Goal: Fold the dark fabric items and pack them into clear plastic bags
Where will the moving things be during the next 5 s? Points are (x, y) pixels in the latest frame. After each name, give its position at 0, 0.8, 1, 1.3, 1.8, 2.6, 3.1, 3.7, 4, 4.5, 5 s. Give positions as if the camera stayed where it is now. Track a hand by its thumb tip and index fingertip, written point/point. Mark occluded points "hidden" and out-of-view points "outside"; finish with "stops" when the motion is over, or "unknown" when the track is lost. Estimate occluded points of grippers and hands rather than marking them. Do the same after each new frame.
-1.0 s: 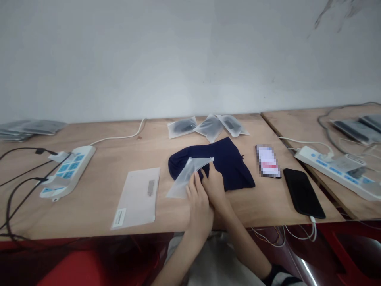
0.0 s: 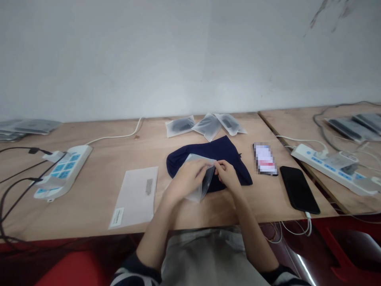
frosted plastic zip bag: (197, 177) (197, 171) (193, 167) (181, 155) (173, 128) stops
navy fabric garment: (204, 179) (197, 171) (193, 167) (180, 156) (173, 128) stops
navy fabric garment: (215, 156) (215, 156) (215, 156) (215, 156) (215, 156) (208, 167) (203, 169) (200, 173) (199, 172) (200, 173) (207, 181)
left hand: (207, 167)/(214, 168) (206, 148)/(209, 152) (193, 140)/(197, 141) (155, 160)/(144, 151) (178, 175)/(176, 170) (178, 150)/(182, 148) (171, 160)/(173, 158) (202, 180)/(205, 170) (229, 194)/(230, 182) (230, 189)/(225, 178) (235, 194)/(238, 194)
right hand: (215, 162)/(216, 167) (197, 195)/(200, 200) (204, 185)/(203, 190) (209, 150)/(206, 151) (203, 132)/(202, 127) unknown

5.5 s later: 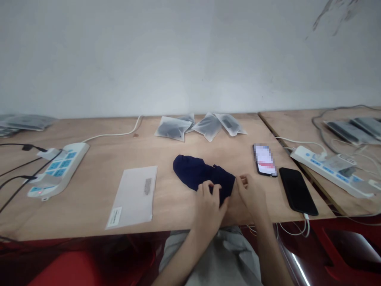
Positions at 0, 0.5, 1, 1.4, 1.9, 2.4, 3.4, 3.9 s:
navy fabric garment: (204, 176) (204, 176) (206, 192) (205, 185) (203, 183) (202, 172) (198, 167) (208, 170)
left hand: (223, 197)/(220, 188) (220, 195)/(224, 196) (199, 203)/(201, 204) (201, 198)/(199, 191) (197, 190)/(198, 187) (197, 174)/(197, 168) (187, 167)/(184, 164) (153, 198)/(145, 196)
right hand: (237, 176)/(237, 179) (239, 187)/(227, 172) (231, 201)/(224, 197) (219, 178)/(218, 183) (220, 198)/(211, 187) (209, 163)/(208, 162) (205, 172)/(202, 164) (212, 173)/(213, 166)

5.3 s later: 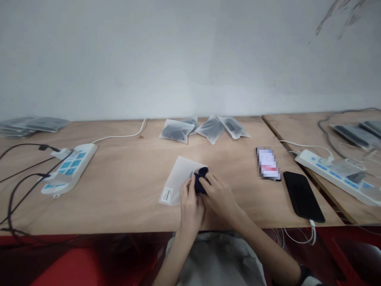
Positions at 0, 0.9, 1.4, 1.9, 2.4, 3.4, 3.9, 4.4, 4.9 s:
navy fabric garment: (201, 180) (211, 193) (204, 183) (205, 185) (205, 186) (192, 179) (184, 181) (185, 182) (187, 183)
frosted plastic zip bag: (182, 180) (189, 177) (182, 186) (185, 186) (184, 186) (184, 187) stops
left hand: (196, 195)/(195, 175) (205, 196)/(194, 177) (200, 201)/(193, 179) (198, 200)/(197, 200) (195, 201)/(196, 204) (198, 195)/(200, 196) (198, 190)/(200, 190) (202, 207)/(204, 222) (205, 210)/(200, 224)
right hand: (203, 187)/(199, 181) (213, 192)/(210, 190) (205, 184)/(202, 183) (207, 188)/(203, 183) (209, 189)/(203, 182) (199, 188)/(191, 179) (201, 177)/(191, 184) (206, 198)/(207, 209) (204, 189)/(204, 197)

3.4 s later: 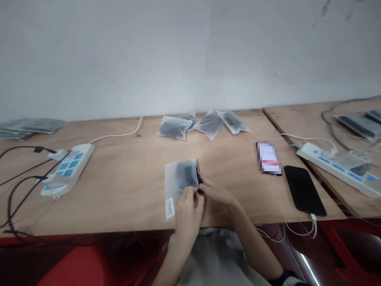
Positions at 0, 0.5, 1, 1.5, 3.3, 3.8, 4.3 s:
navy fabric garment: (189, 176) (182, 179) (182, 180) (184, 181) (202, 174) stops
frosted plastic zip bag: (182, 186) (183, 184) (185, 184) (185, 186) (196, 178) stops
left hand: (196, 193)/(198, 194) (196, 188)/(198, 188) (200, 205)/(202, 219) (203, 208)/(199, 221) (198, 177)/(198, 164) stops
right hand: (197, 185)/(189, 177) (199, 175)/(189, 182) (204, 196)/(205, 206) (203, 187)/(203, 194) unknown

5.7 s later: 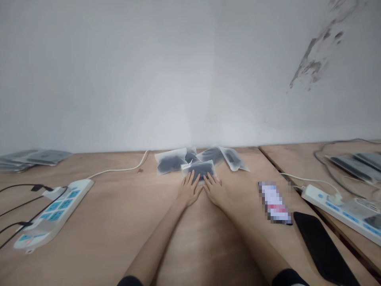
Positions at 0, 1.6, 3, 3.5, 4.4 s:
frosted plastic zip bag: (171, 161) (171, 161) (197, 189) (216, 244) (209, 231)
navy fabric garment: (170, 163) (170, 163) (198, 186) (214, 236) (207, 229)
navy fabric garment: (200, 170) (204, 179) stops
frosted plastic zip bag: (199, 171) (202, 183) stops
left hand: (201, 187)/(200, 176) (190, 223)/(192, 213) (175, 213)/(182, 209) (191, 248)/(197, 248) (180, 240)/(182, 238)
right hand: (205, 186)/(203, 177) (206, 204)/(205, 195) (210, 179)/(213, 170) (215, 265)/(211, 246) (240, 241)/(236, 227)

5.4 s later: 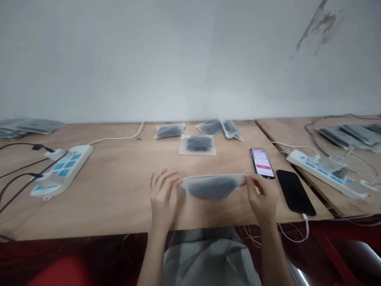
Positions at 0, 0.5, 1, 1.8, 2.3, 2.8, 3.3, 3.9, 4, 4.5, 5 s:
frosted plastic zip bag: (213, 186) (206, 192) (205, 176) (146, 191) (150, 191) stops
navy fabric garment: (212, 188) (207, 191) (204, 173) (207, 189) (207, 183) (215, 184) (216, 188) (209, 184) (210, 185) (205, 186) (207, 155)
left hand: (178, 181)/(183, 180) (185, 192)/(190, 190) (172, 180)/(171, 171) (128, 187)/(120, 183) (151, 201)/(148, 187) (157, 202)/(151, 187) (158, 198)/(148, 182) (166, 202)/(176, 189) (169, 203)/(175, 192) (169, 177)/(173, 172) (158, 153)/(158, 152)
right hand: (246, 178)/(242, 183) (218, 195)/(209, 185) (212, 181)/(208, 177) (216, 182)/(217, 173) (216, 200)/(206, 185) (239, 178)/(237, 168) (237, 192)/(233, 178) (251, 194)/(243, 185) (250, 195)/(242, 188) (233, 169)/(229, 169) (255, 146)/(252, 144)

